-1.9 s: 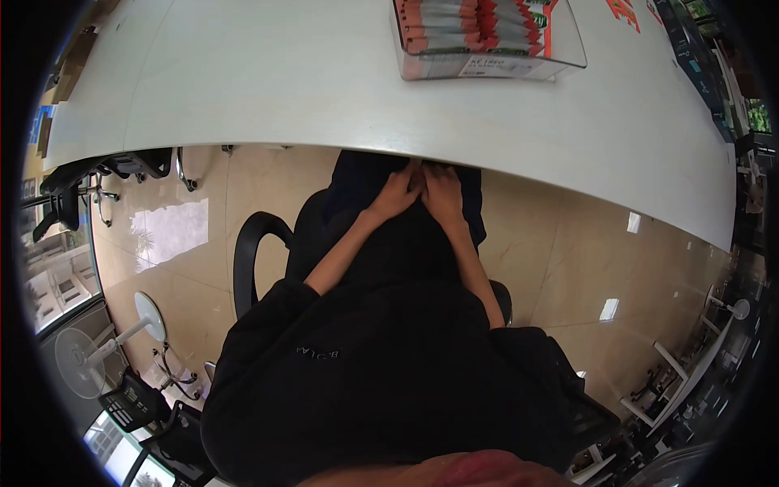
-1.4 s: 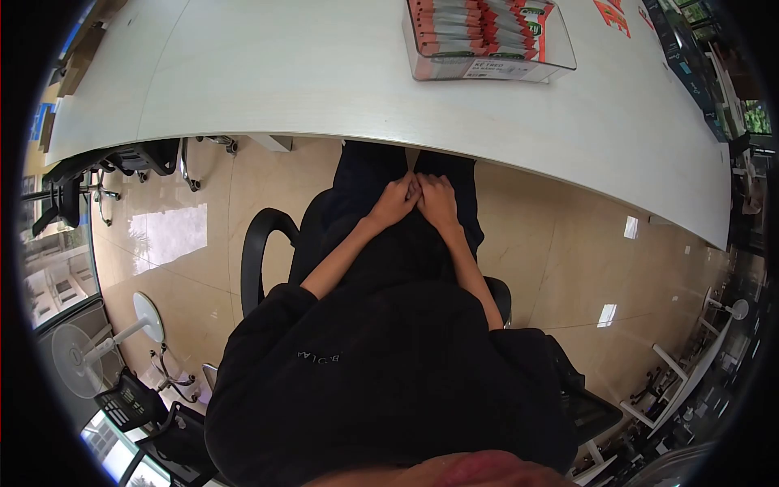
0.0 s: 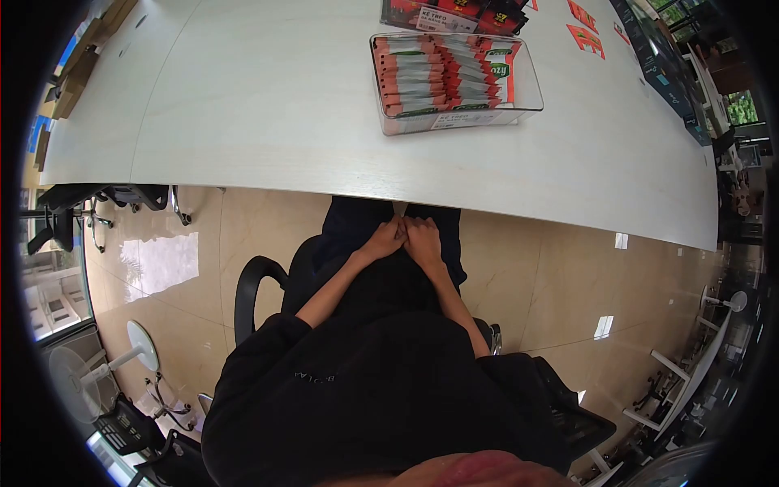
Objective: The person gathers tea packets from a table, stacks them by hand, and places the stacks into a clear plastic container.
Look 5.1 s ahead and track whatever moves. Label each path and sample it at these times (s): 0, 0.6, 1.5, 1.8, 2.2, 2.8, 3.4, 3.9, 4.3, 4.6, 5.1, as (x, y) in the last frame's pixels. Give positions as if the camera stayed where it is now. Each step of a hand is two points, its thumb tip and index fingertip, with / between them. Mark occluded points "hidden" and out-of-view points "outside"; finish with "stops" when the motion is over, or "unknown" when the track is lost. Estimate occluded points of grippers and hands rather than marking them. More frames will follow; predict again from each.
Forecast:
right hand: (406, 230)/(405, 224) (407, 227)/(411, 214) (405, 221)/(409, 208) (407, 224)/(410, 210) (405, 221)/(412, 206) (407, 224)/(411, 210) (408, 226)/(410, 209) (410, 224)/(410, 210) (405, 227)/(406, 217) (400, 231)/(401, 219) (411, 234)/(412, 220)

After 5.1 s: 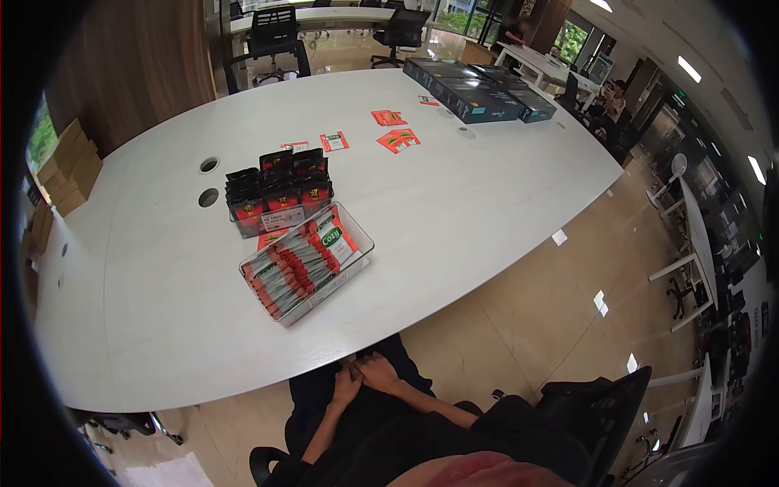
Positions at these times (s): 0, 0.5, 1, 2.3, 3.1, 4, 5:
left hand: (362, 371)/(354, 365) (367, 366)/(363, 368) (391, 363)/(385, 361) (408, 366)/(403, 363) (398, 365)/(392, 362) (380, 365)/(373, 362) (368, 366)/(372, 368)
right hand: (361, 375)/(356, 365) (369, 369)/(364, 362) (389, 366)/(390, 361) (409, 369)/(411, 364) (398, 368)/(399, 362) (378, 369)/(379, 361) (403, 180)/(403, 167)

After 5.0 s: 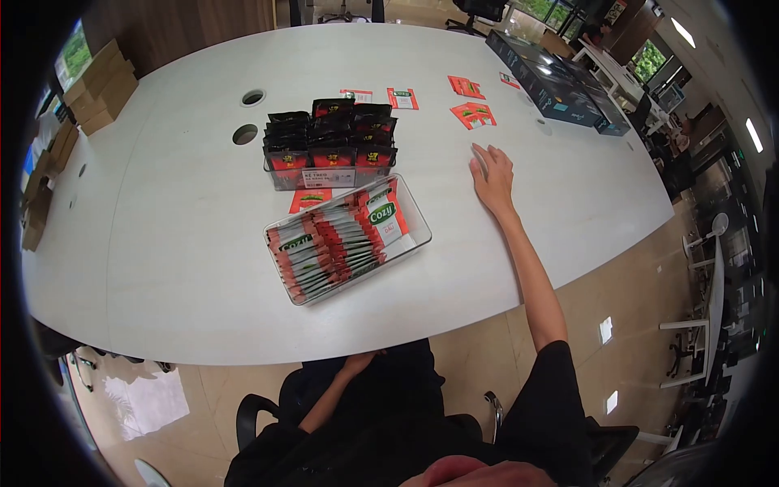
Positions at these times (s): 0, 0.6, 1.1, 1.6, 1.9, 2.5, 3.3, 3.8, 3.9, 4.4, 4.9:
red Cozy tea packet: (469, 118) (469, 118) (460, 127) (465, 153) (471, 158) (489, 150) (484, 146) (489, 134) (488, 133) (476, 144) (473, 150)
red Cozy tea packet: (482, 112) (482, 112) (482, 112) (470, 134) (463, 136) (466, 151) (478, 170) (460, 148) (462, 159) (458, 152) (459, 148)
left hand: (379, 344)/(382, 346) (379, 348)/(377, 346) (457, 411)/(460, 403) (488, 204)/(485, 180) (468, 176)/(462, 147) (474, 177)/(462, 143) (486, 185)/(477, 153) (463, 143)/(448, 144) (451, 137)/(438, 143) (454, 137)/(435, 140) (462, 149)/(460, 141)
right hand: (472, 162)/(474, 147) (463, 132)/(468, 124) (462, 135)/(465, 127) (480, 147)/(483, 133) (479, 156)/(478, 139) (488, 152)/(494, 133) (494, 149)/(493, 142) (503, 136)/(500, 136) (506, 133)/(498, 134) (477, 154)/(492, 125) (465, 160)/(474, 136)

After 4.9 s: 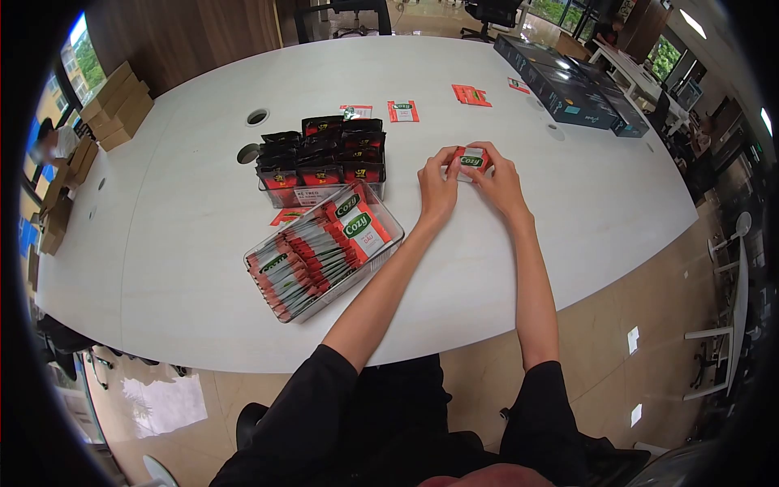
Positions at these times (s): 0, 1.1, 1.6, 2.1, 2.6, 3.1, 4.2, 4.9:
red Cozy tea packet: (472, 161) (381, 245) (354, 262) (359, 260) (356, 257) (349, 257) (333, 238) (340, 246)
red Cozy tea packet: (458, 159) (366, 242) (349, 261) (357, 258) (358, 254) (353, 252) (338, 235) (346, 243)
left hand: (459, 160)/(457, 152) (364, 244)/(363, 232) (337, 265)/(334, 257) (342, 275)/(338, 261) (338, 274)/(329, 265) (337, 273)/(319, 265) (324, 254)/(315, 246) (329, 264)/(321, 253)
right hand: (464, 172)/(472, 146) (378, 263)/(384, 253) (360, 276)/(367, 257) (369, 270)/(381, 258) (371, 270)/(376, 252) (377, 247)/(367, 241) (376, 219)/(362, 202) (371, 240)/(352, 224)

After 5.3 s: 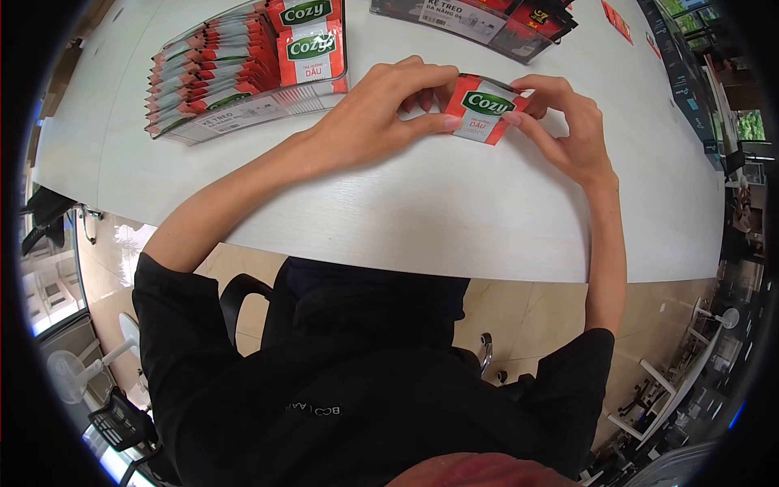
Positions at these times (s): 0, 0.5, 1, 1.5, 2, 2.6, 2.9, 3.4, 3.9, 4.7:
red Cozy tea packet: (484, 110) (484, 109) (484, 109) (485, 93) (487, 108) (524, 92) (520, 100) (478, 113) (489, 112) (494, 116)
red Cozy tea packet: (484, 107) (484, 108) (484, 108) (481, 92) (485, 107) (458, 79) (464, 86) (444, 95) (482, 110) (489, 111)
left hand: (460, 129)/(450, 99) (459, 126)/(439, 107) (456, 127)/(441, 107) (455, 89)/(445, 83) (461, 122)/(444, 106) (451, 104)/(433, 75) (446, 103)/(439, 82) (451, 125)/(441, 72) (452, 130)/(460, 102) (453, 119)/(462, 98)
right hand: (507, 114)/(514, 86) (509, 118)/(514, 98) (527, 107)/(527, 98) (529, 109)/(525, 96) (533, 108)/(523, 93) (556, 89)/(564, 90) (546, 97)/(547, 94) (514, 117)/(510, 102) (519, 116)/(524, 106) (511, 124)/(520, 114)

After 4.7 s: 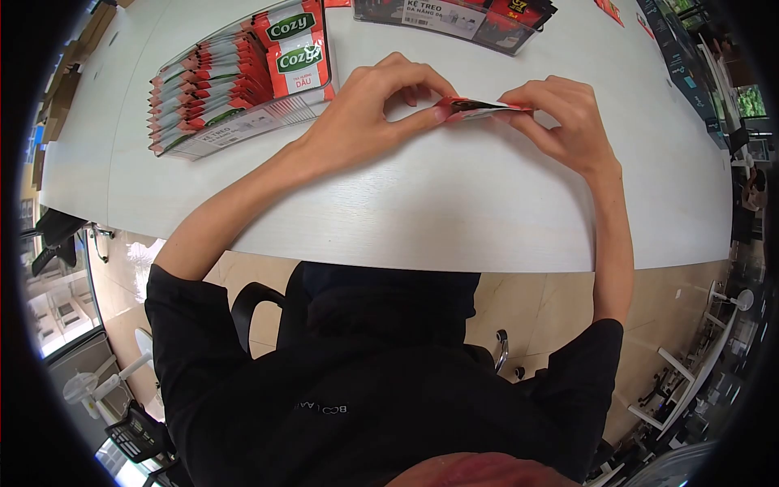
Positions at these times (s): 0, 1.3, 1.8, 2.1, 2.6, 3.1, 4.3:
red Cozy tea packet: (484, 110) (469, 46) (270, 43) (274, 48) (311, 68) stops
red Cozy tea packet: (480, 106) (463, 44) (270, 43) (277, 47) (310, 67) stops
red Cozy tea packet: (337, 2) hidden hidden hidden outside outside (446, 64)
left hand: (441, 116)/(449, 95) (376, 40)/(392, 26) (267, 50)/(252, 34) outside (182, 5)/(216, 2) (173, 19)/(183, 28) (183, 20)/(201, 19)
right hand: (500, 116)/(508, 105) (472, 64)/(477, 32) (314, 35)/(302, 1) (304, 41)/(305, 6) outside outside (452, 84)/(446, 35)

